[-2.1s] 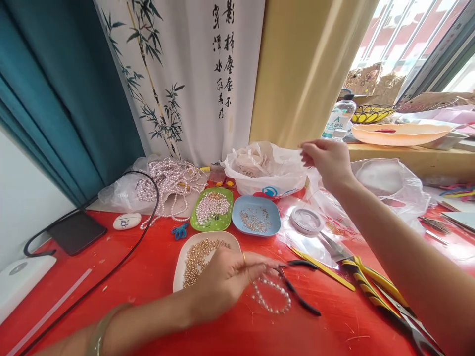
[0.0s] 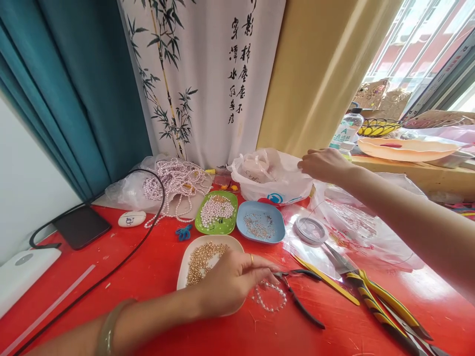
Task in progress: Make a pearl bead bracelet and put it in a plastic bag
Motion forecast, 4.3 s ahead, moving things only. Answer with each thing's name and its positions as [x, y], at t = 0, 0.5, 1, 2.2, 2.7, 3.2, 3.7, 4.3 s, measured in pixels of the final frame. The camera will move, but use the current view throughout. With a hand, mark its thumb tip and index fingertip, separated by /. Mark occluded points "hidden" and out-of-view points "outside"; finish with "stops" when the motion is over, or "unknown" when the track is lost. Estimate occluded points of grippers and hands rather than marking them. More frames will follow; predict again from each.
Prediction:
pearl bead bracelet: [270, 295] [270, 297] [266, 270] [275, 271] [279, 274] [279, 265] [274, 273] [276, 274]
small clear plastic bag: hidden hidden hidden [273, 269] [280, 269] [277, 256] [276, 270] [274, 273]
left hand: [272, 270]/[282, 271] [270, 265]/[277, 261] [257, 238]/[263, 236] [252, 242]/[257, 240] [252, 246]/[257, 253] [242, 233]/[243, 244] [274, 264]/[279, 265] [263, 251]/[274, 260]
right hand: [298, 170]/[294, 163] [306, 162]/[305, 155] unknown

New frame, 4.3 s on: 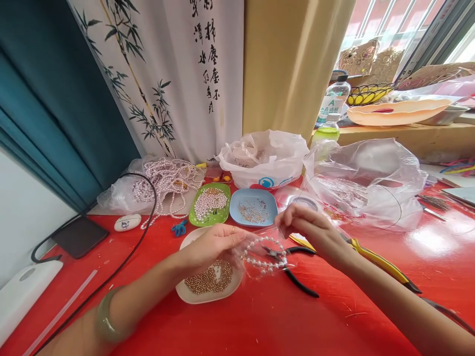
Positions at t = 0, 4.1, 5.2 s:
left hand: [250, 234]/[263, 241] [237, 250]/[251, 238] [260, 202]/[260, 202]
right hand: [285, 217]/[287, 229] [287, 198]/[279, 203] [298, 202]/[293, 211]

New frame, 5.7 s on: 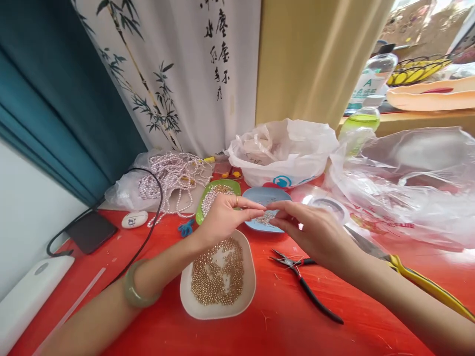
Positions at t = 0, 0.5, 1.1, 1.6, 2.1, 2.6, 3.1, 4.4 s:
thin beading wire: [267, 210] [250, 231] [253, 242] [248, 246] [241, 242] [244, 240] stops
left hand: [264, 213]/[267, 210] [245, 228]/[250, 229] [221, 253]/[227, 257] [230, 242]/[230, 246] [237, 237]/[237, 233] stops
right hand: [275, 215]/[267, 212] [256, 231]/[253, 237] [256, 241]/[257, 251] [251, 244]/[255, 257] [244, 248]/[249, 259] [249, 246]/[252, 256] [249, 243]/[253, 255] [249, 242]/[251, 254]

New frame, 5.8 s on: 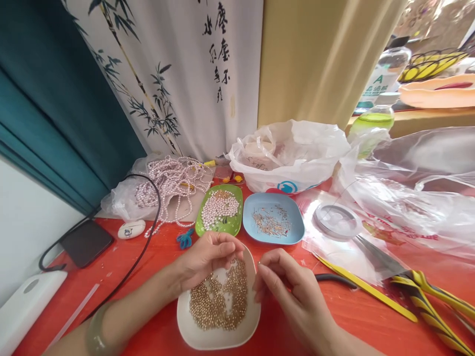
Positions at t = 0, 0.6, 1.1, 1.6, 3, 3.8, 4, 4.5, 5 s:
thin beading wire: [253, 260] [256, 271] [256, 271] [256, 272] [262, 252] [259, 246] [259, 248] [261, 254] [259, 256]
left hand: [239, 246]/[242, 249] [253, 211]/[255, 212] [256, 210]/[257, 211] [255, 211]/[258, 213] [256, 242]/[254, 245] [244, 228]/[246, 224] [217, 195]/[221, 193] [226, 194]/[227, 196] [222, 181]/[223, 181]
right hand: [260, 264]/[260, 278] [258, 270]/[259, 287] [258, 271]/[259, 288] [258, 272]/[259, 290] [265, 257]/[266, 275] [266, 253]/[265, 267] [265, 252]/[265, 266] [265, 254]/[267, 270] [261, 259]/[265, 275]

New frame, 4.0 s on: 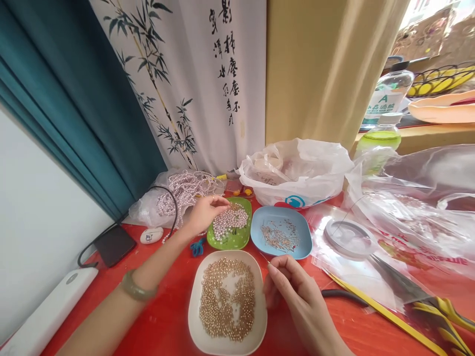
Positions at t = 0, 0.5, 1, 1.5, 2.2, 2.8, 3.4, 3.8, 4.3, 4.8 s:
thin beading wire: [265, 259] [267, 264] [265, 266] [271, 253] [266, 257] [266, 258] [263, 257] [269, 249] [272, 253] [272, 254]
left hand: [228, 207]/[232, 205] [237, 207]/[238, 209] [232, 194]/[234, 195] [257, 227]/[252, 231] [255, 229]/[251, 233] [256, 229]/[250, 234] [256, 229]/[251, 235] [259, 241]/[257, 240] [274, 259]/[271, 259] [270, 261]/[270, 266]
right hand: [271, 263]/[271, 278] [270, 264]/[273, 281] [266, 268]/[271, 285] [275, 255]/[282, 271] [269, 261]/[277, 278] [269, 262]/[276, 278] [265, 260]/[271, 275] [273, 250]/[274, 263] [274, 254]/[276, 266] [279, 254]/[271, 255]

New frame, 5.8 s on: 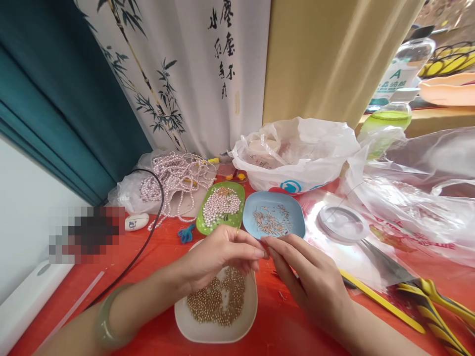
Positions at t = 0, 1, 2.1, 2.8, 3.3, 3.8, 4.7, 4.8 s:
thin beading wire: [265, 246] [266, 246] [265, 246] [264, 246] [267, 252] [266, 253] [263, 265] [265, 263]
left hand: [265, 252]/[264, 259] [261, 249]/[263, 253] [261, 248]/[265, 250] [257, 250]/[263, 250] [255, 254]/[261, 256] [252, 256]/[260, 262] [260, 266]/[265, 271] [260, 266]/[264, 269]
right hand: [278, 253]/[261, 245] [280, 255]/[272, 253] [279, 256]/[273, 259] [274, 252]/[267, 251] [279, 252]/[273, 259] [277, 256]/[272, 262] [272, 267]/[266, 266] [274, 266]/[266, 266]

